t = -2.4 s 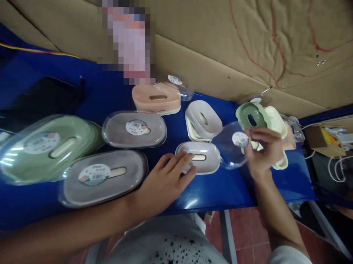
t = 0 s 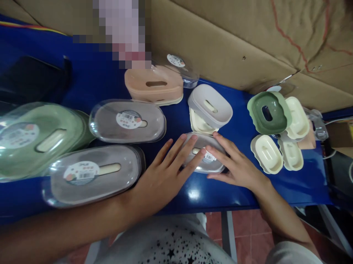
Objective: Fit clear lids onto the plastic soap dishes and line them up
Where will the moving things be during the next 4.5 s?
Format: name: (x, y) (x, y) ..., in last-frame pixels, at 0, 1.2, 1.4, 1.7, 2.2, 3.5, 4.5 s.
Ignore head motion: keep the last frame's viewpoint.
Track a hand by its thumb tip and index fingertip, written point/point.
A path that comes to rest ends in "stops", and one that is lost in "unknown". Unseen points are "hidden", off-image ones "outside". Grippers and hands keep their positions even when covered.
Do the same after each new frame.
grey oval soap dish: (203, 154) (154, 165) (150, 165) (152, 168) stops
clear lid with sticker: (204, 153) (155, 163) (151, 162) (153, 167) stops
grey slotted soap dish insert: (210, 106) (218, 116) (214, 122) (212, 135) (211, 137) (195, 134) (195, 134)
cream soap dish base: (201, 123) (201, 123) (201, 139) (206, 155) (207, 151) (193, 151) (193, 151)
clear lid with sticker: (183, 70) (183, 70) (183, 70) (183, 70) (183, 70) (175, 66) (215, 104)
grey soap dish with clear lid: (94, 175) (64, 186) (57, 187) (65, 183) stops
left hand: (184, 167)/(204, 151) (186, 180)/(190, 178) (188, 183)/(194, 177) (198, 237)/(200, 224) (199, 232)/(205, 223) (199, 227)/(202, 220) (198, 222)/(198, 217)
right hand: (208, 177)/(208, 148) (218, 141)/(217, 129) (218, 148)/(213, 139) (206, 168)/(209, 142) (219, 160)/(210, 150) (189, 91)/(175, 60) (254, 119)/(254, 103)

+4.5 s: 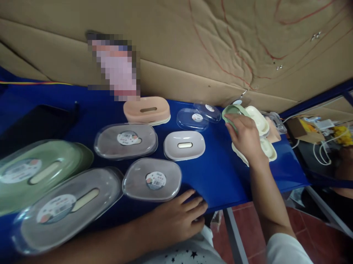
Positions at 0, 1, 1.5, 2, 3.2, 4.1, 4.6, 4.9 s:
clear lid with sticker: (208, 111) (208, 111) (208, 111) (208, 111) (220, 159) (205, 177) stops
green slotted soap dish insert: (234, 114) (253, 151) (237, 166) (215, 185) (208, 176) (204, 179) stops
cream soap dish base: (239, 153) (241, 146) (220, 171) (201, 181) (206, 190) hidden hidden hidden
left hand: (200, 223)/(200, 219) (199, 222)/(202, 218) (203, 223)/(216, 215) (202, 216)/(216, 207) (203, 213)/(214, 201) (200, 208)/(207, 193) (193, 195)/(205, 182) (190, 195)/(203, 180)
right hand: (226, 125)/(223, 114) (251, 163)/(255, 155) (240, 182)/(238, 168) (223, 203)/(217, 188) (231, 174)/(230, 159) (222, 199)/(211, 192) (223, 198)/(210, 192) (219, 197)/(207, 193)

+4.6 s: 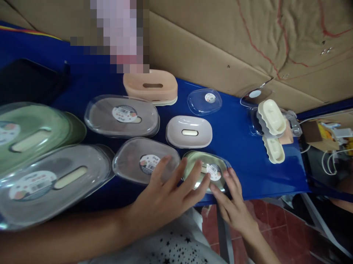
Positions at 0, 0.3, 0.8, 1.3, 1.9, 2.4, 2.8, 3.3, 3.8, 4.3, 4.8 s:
grey slotted soap dish insert: (189, 131) (189, 131) (189, 131) (189, 131) (194, 128) (214, 97) stops
cream soap dish base: (189, 147) (189, 147) (189, 147) (189, 147) (193, 141) (214, 108) stops
clear lid with sticker: (205, 101) (205, 101) (205, 101) (217, 108) (196, 125) (216, 94) stops
peach slotted soap dish insert: (151, 86) (151, 86) (151, 86) (151, 86) (151, 86) (151, 85) (191, 112) (222, 128) (237, 134) (199, 122) (214, 131)
cream soap dish base: (160, 102) (160, 102) (160, 102) (160, 102) (160, 102) (160, 102) (162, 100) (170, 102) (170, 102) (191, 136) (206, 142)
left hand: (192, 187)/(208, 176) (189, 186)/(205, 173) (193, 188)/(204, 178) (192, 191)/(202, 178) (194, 191)/(200, 176) (196, 191)/(202, 176) stops
right hand: (222, 194)/(211, 187) (218, 192)/(208, 187) (230, 135)/(224, 116) (214, 128)/(220, 108) (202, 143)/(197, 120) (172, 107)/(162, 87) (202, 134)/(200, 123) (213, 135)/(208, 122) (223, 147)/(224, 128) (205, 140)/(196, 126) (222, 140)/(212, 130)

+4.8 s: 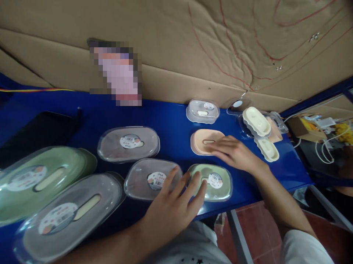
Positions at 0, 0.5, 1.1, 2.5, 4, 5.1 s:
grey oval soap dish: (153, 180) (153, 180) (153, 180) (153, 180) (173, 160) (148, 162)
clear lid with sticker: (153, 179) (153, 179) (153, 179) (153, 179) (173, 157) (149, 160)
clear lid with sticker: (211, 180) (211, 180) (211, 180) (182, 123) (172, 104) (172, 104)
green slotted soap dish insert: (210, 183) (210, 183) (210, 183) (184, 126) (172, 108) (172, 108)
peach slotted soap dish insert: (207, 142) (217, 145) (215, 150) (233, 140) (180, 130) (180, 130)
cream soap dish base: (203, 153) (213, 156) hidden hidden hidden hidden
clear lid with sticker: (237, 106) (238, 103) (216, 146) (233, 137) (180, 127) (180, 127)
cream soap dish base: (256, 121) (256, 121) (256, 121) (256, 121) (256, 121) (223, 143)
left hand: (198, 198)/(206, 183) (197, 198)/(206, 183) (198, 197)/(206, 183) (179, 134)/(173, 125) (172, 176)/(181, 161) (210, 195)/(219, 188)
right hand: (216, 148)/(206, 140) (241, 102)/(241, 101) (214, 161)/(209, 143) (237, 151)/(234, 139) (246, 129)/(238, 120) (228, 148)/(223, 143)

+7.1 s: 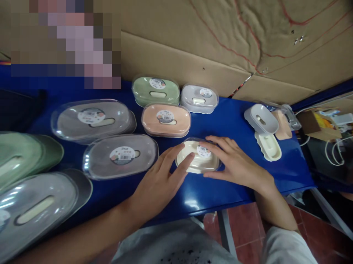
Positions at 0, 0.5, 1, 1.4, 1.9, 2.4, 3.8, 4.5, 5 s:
cream soap dish base: (197, 157) (196, 157) (197, 161) (194, 158) (194, 150) (192, 148) (196, 162) (197, 171) (195, 168)
clear lid with sticker: (199, 153) (198, 154) (198, 157) (195, 154) (194, 147) (193, 144) hidden (220, 127) (195, 152)
grey slotted soap dish insert: (261, 119) (261, 119) (261, 119) (261, 119) (261, 119) (261, 119) (225, 129) (197, 156) (194, 154)
left hand: (182, 169)/(191, 155) (185, 171)/(192, 156) (186, 173)/(191, 157) (184, 170)/(188, 155) (182, 168)/(188, 153) (181, 167)/(189, 149) (186, 173)/(193, 156) (184, 171)/(192, 155) (186, 169)/(184, 142)
right hand: (207, 174)/(201, 144) (205, 171)/(196, 147) (207, 175)/(194, 148) (203, 174)/(194, 148) (201, 168)/(193, 139) (202, 166)/(193, 141) (236, 151)/(229, 139) (219, 143)/(221, 119) (199, 175)/(193, 145)

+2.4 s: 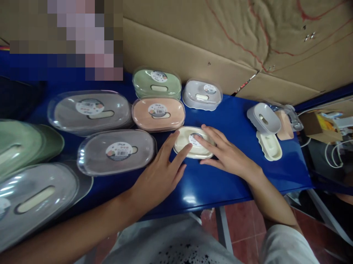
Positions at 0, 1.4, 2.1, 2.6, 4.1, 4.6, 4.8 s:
cream soap dish base: (194, 144) (199, 158) (199, 167) (197, 164) (194, 164) (207, 136) (204, 135)
clear lid with sticker: (195, 140) hidden (223, 125) (197, 148) (195, 148) (210, 122) (207, 120)
grey slotted soap dish insert: (264, 119) (229, 127) (199, 153) (197, 150) (193, 150) (209, 124) (205, 123)
left hand: (182, 163)/(191, 145) (187, 169)/(195, 153) (186, 167)/(194, 151) (188, 165)/(188, 138) (187, 166)/(194, 145) (186, 169)/(195, 151) (187, 172)/(197, 155)
right hand: (203, 163)/(196, 137) (238, 149)/(232, 137) (221, 141)/(224, 116) (200, 172)/(196, 141) (197, 173)/(194, 138) (216, 143)/(220, 116) (241, 124)/(246, 105)

